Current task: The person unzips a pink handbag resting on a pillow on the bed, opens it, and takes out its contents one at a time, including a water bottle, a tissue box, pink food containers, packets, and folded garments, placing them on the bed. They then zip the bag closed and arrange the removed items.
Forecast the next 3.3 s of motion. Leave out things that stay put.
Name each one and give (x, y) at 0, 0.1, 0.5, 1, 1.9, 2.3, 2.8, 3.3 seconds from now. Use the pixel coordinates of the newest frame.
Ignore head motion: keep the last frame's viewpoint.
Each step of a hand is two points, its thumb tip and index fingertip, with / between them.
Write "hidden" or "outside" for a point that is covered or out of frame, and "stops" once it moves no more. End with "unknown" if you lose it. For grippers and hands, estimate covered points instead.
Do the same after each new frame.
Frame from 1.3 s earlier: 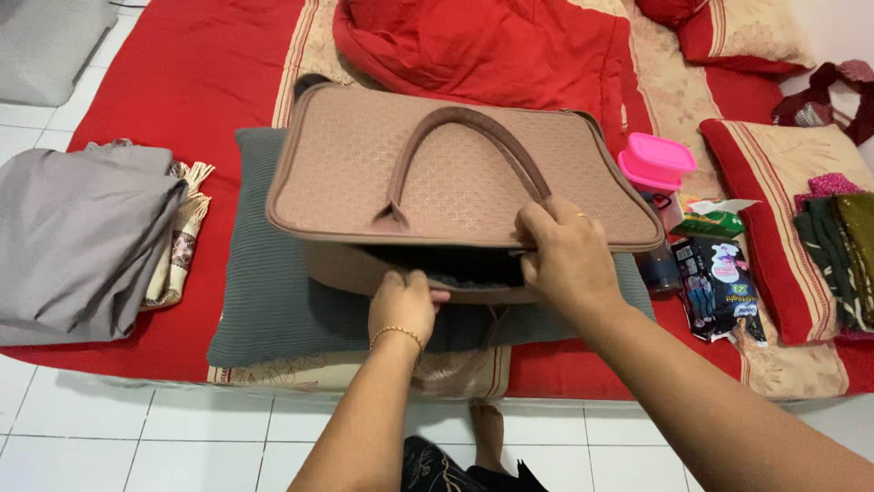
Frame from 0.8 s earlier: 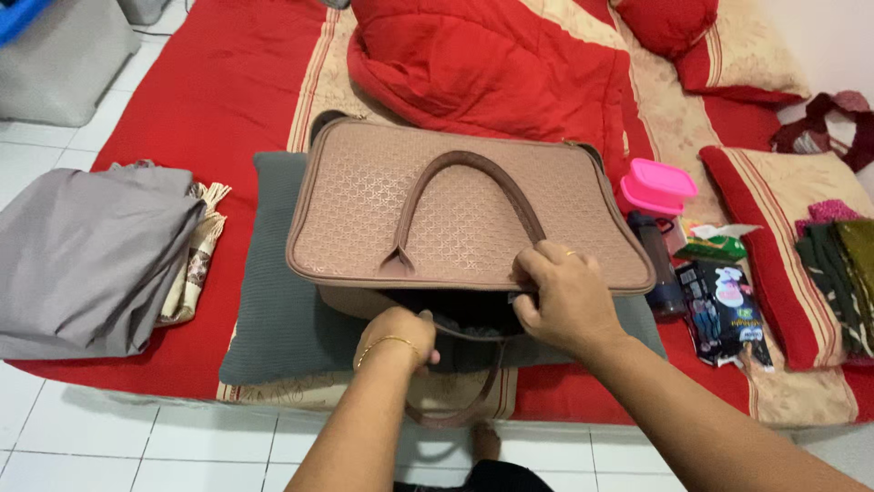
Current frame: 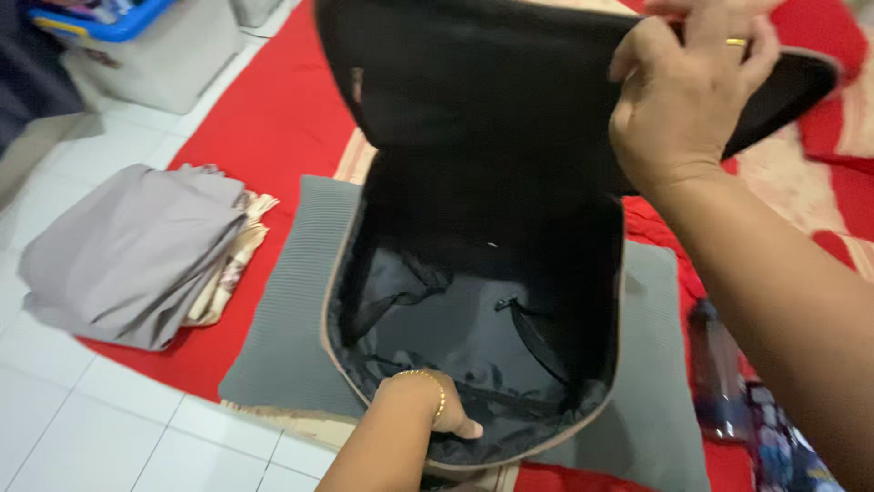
pink handbag with black lining: (478, 267) (482, 264) (479, 275) (485, 301) (442, 236) (442, 236) hidden hidden
left hand: (477, 439)/(439, 412) (461, 423)/(424, 405) (441, 410)/(423, 402) (453, 394)/(454, 376) outside outside outside outside
right hand: (649, 91)/(636, 91) (624, 82)/(616, 62) (548, 207)/(554, 154) (563, 367)/(557, 316) outside outside outside outside

